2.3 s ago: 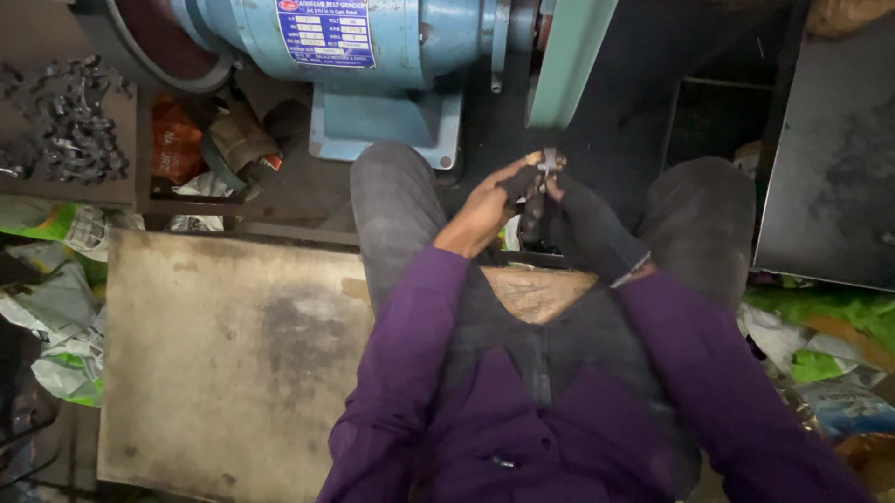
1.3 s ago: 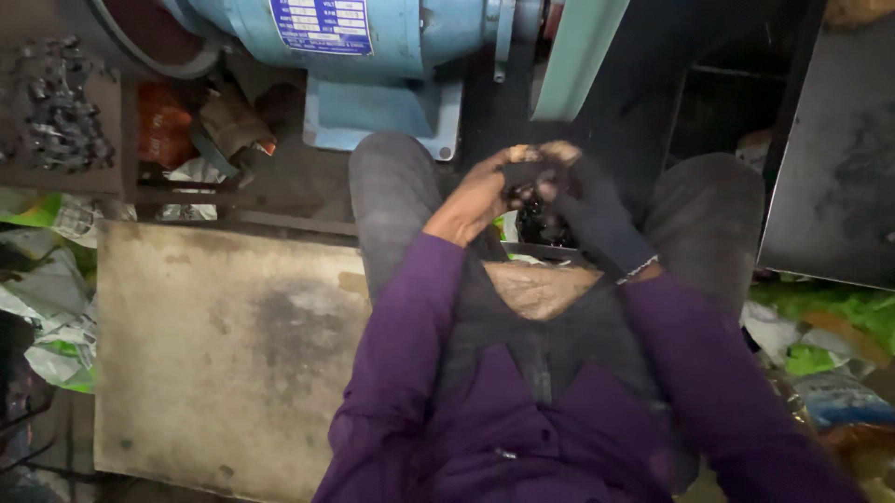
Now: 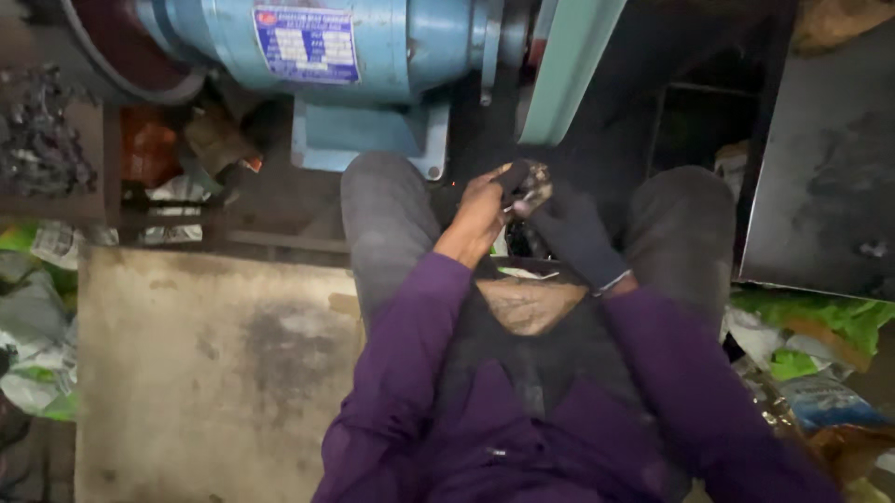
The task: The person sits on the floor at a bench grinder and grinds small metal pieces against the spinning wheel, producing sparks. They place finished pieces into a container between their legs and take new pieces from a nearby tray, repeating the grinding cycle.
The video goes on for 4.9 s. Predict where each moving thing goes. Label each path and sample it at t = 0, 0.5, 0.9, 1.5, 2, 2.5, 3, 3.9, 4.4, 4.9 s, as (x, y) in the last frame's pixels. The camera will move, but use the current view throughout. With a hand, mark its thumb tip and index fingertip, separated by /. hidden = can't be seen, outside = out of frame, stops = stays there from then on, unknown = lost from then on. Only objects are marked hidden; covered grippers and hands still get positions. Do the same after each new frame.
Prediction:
small metal piece: (533, 186) (580, 156) hidden hidden hidden hidden hidden hidden hidden hidden
small metal piece: (873, 249) (873, 249) (873, 249) (863, 254) (564, 185) (543, 158) (542, 165) (523, 195) (545, 168) (532, 155)
left hand: (517, 171)/(532, 169) (546, 188)/(562, 164) (537, 224)/(546, 197) (504, 263)/(529, 227) (529, 184)/(529, 163) (521, 181)/(531, 170) (526, 185)/(535, 163) (511, 185)/(515, 162) (522, 192)/(534, 157) (519, 170)/(535, 161)
right hand: (521, 209)/(530, 195) (602, 152)/(584, 152) (648, 240)/(654, 211) (878, 248)/outside (560, 184)/(579, 164) (545, 176)/(533, 181) (542, 190)/(545, 175) (540, 189)/(527, 187) (546, 188)/(541, 177) (525, 182)/(522, 189)

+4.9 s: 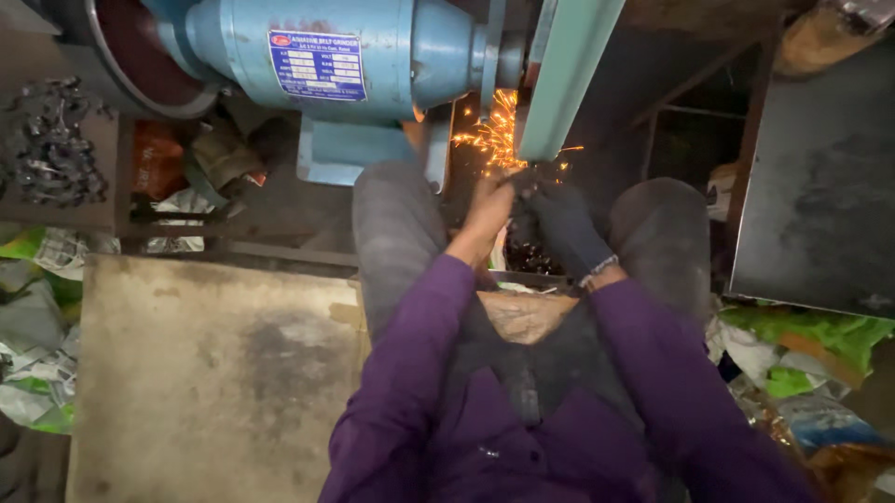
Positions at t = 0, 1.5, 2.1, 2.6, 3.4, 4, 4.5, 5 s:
small metal piece: hidden hidden (543, 208) (544, 176) (532, 186) (544, 172) (537, 170) (545, 168)
left hand: (516, 185)/(532, 177) (559, 240)/(572, 213) (506, 195)/(513, 191) (515, 213)/(527, 178) (514, 204)/(527, 184) (529, 194)/(542, 167) (524, 183)/(533, 181) (524, 192)/(538, 169)
right hand: (522, 197)/(519, 203) (775, 233)/(799, 210) (530, 222)/(517, 219) (537, 197)/(532, 182) (538, 200)/(540, 193) (561, 172)/(549, 177) (529, 191)/(523, 203) (566, 154)/(553, 162)

